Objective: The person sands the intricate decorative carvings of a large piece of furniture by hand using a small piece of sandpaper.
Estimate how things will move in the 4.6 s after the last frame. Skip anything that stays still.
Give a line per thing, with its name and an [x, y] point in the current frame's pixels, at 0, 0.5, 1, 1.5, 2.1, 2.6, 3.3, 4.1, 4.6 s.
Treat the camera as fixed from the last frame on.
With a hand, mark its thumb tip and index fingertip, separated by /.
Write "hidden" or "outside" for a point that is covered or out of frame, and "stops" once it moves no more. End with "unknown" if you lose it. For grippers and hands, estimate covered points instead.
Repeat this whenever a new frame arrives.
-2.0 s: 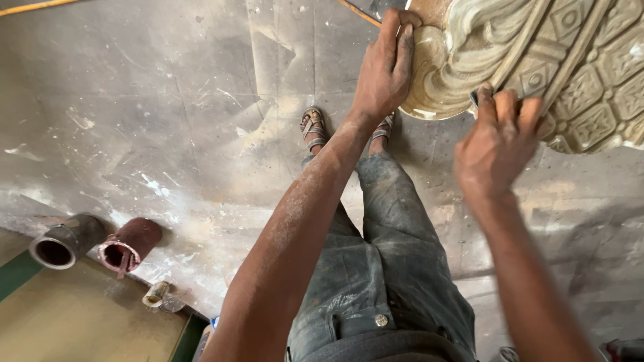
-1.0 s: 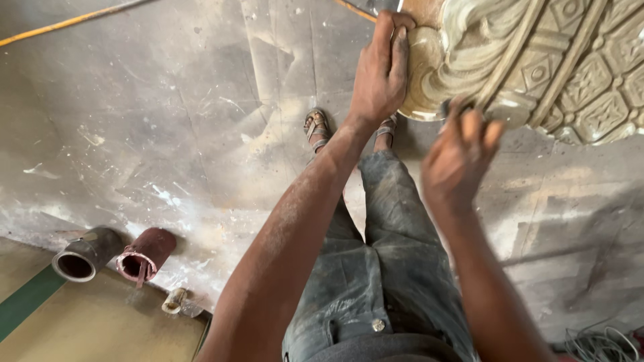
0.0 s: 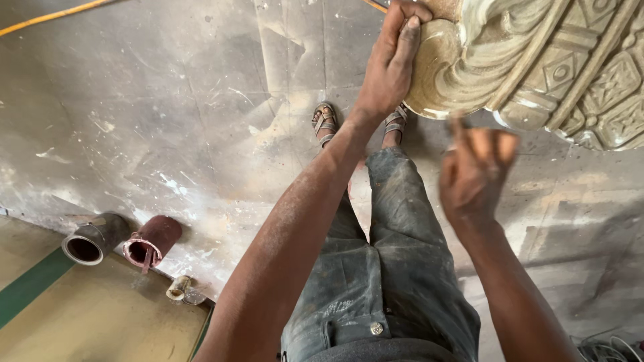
small folded grey sandpaper: [456, 121] [444, 129] [425, 131] [434, 116] [526, 34] [525, 40] [520, 39] [436, 112] [454, 121]
left hand: [413, 22]/[424, 19] [418, 26]/[437, 22] [424, 37]/[446, 30] [417, 99]/[428, 64] [451, 120]/[435, 62] [418, 97]/[433, 64] [440, 102]/[429, 92] [402, 107]/[398, 97] [417, 96]/[415, 86]
right hand: [460, 145]/[462, 113] [443, 138]/[425, 116] [433, 144]/[428, 114] [442, 133]/[441, 110] [531, 58]/[533, 27] [526, 53]/[531, 20] [517, 51]/[523, 24] [431, 127]/[433, 105] [455, 127]/[456, 110]

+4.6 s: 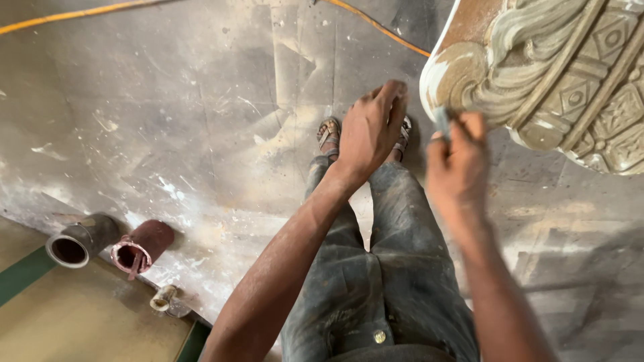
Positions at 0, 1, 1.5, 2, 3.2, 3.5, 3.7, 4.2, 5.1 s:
small folded grey sandpaper: [443, 122] [518, 43] [555, 49] hidden [525, 67] [515, 67] [498, 90] [498, 81] [500, 71]
left hand: [405, 98]/[404, 88] [511, 95]/[470, 34] [505, 94]/[467, 34] [503, 95]/[463, 34] [495, 104]/[460, 41] [487, 99]/[451, 41] [481, 93]/[451, 35] [471, 96]/[447, 49] [404, 134]/[431, 99]
right hand: [444, 128]/[445, 111] [547, 47]/[521, 35] [562, 56]/[544, 49] [550, 72]/[518, 68] [555, 69]/[529, 65] [530, 84]/[525, 62] [498, 100]/[508, 79] [495, 96]/[502, 76] [498, 98]/[514, 53]

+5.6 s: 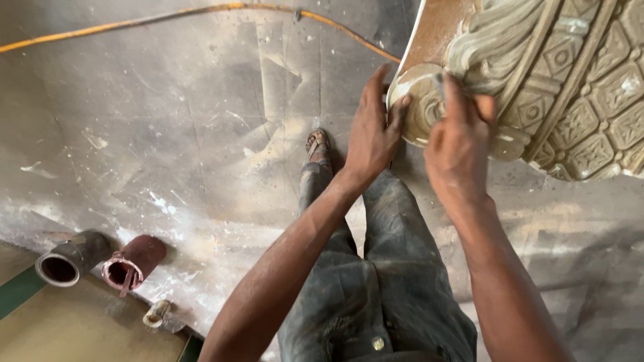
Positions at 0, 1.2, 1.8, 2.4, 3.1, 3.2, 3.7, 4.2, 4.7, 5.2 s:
small folded grey sandpaper: [441, 87] [424, 74] [427, 41] [412, 81] [405, 81] [430, 73] [428, 95] [426, 117] [441, 99] hidden
left hand: [400, 98]/[385, 70] [354, 105]/[359, 65] [342, 92]/[348, 58] [345, 93]/[351, 53] [341, 94]/[347, 53] [341, 89]/[346, 52] [341, 96]/[345, 59] [310, 106]/[309, 70] [333, 97]/[333, 62] [393, 46]/[386, 11]
right hand: [448, 117]/[450, 80] [413, 116]/[414, 63] [422, 99]/[398, 46] [405, 113]/[394, 71] [413, 114]/[393, 67] [427, 116]/[405, 69] [389, 102]/[379, 59] [413, 141]/[408, 113] [428, 139]/[438, 105] [405, 194]/[420, 151]

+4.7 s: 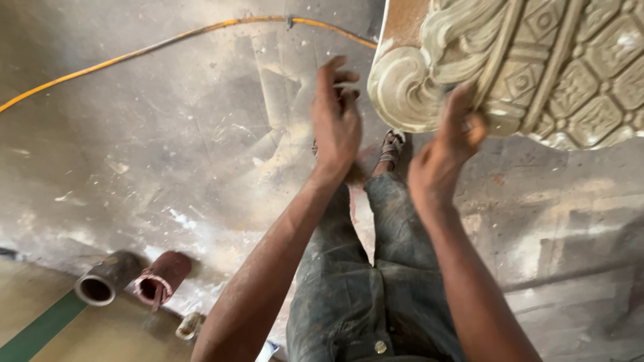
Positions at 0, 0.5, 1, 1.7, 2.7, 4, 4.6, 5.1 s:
small folded grey sandpaper: [450, 94] hidden hidden [482, 88] [458, 107] [427, 91] [451, 89] [445, 86]
left hand: [342, 92]/[343, 57] [401, 40]/[393, 7] [405, 44]/outside [411, 39]/outside [410, 38]/outside [420, 45]/[410, 17] [411, 44]/[403, 18] [409, 31]/[399, 3]
right hand: [438, 135]/[446, 99] [414, 190]/[428, 146] [418, 178]/[431, 134] [461, 130]/[490, 87] [450, 142]/[467, 100] [431, 124]/[435, 83] [458, 113]/[461, 69] [435, 100]/[441, 81]

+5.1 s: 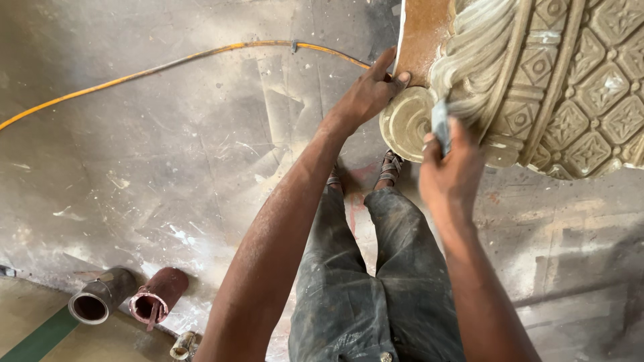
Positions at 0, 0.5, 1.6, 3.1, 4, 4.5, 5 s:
small folded grey sandpaper: [441, 125] [408, 125] [411, 106] hidden [392, 190] [392, 190] [407, 173]
left hand: [410, 74]/[400, 48] [413, 75]/[401, 49] [337, 133]/[337, 117] [405, 228]/[428, 216] [455, 270]/[458, 240] [336, 245]/[332, 236] [365, 254]/[358, 243]
right hand: [431, 137]/[437, 120] [407, 161]/[413, 124] [432, 139]/[425, 94] [554, 101]/[572, 72] [391, 211]/[396, 198] [429, 163]/[448, 160] [433, 154]/[446, 137]

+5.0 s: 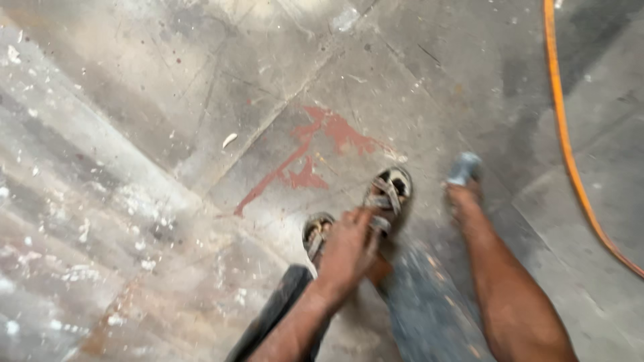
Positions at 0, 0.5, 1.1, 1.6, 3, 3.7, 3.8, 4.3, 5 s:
small folded grey sandpaper: [464, 169] outside hidden hidden hidden hidden hidden hidden hidden
left hand: [377, 231]/[375, 209] outside/[472, 352] unknown
right hand: [451, 173]/[473, 166] outside outside outside outside outside outside outside outside

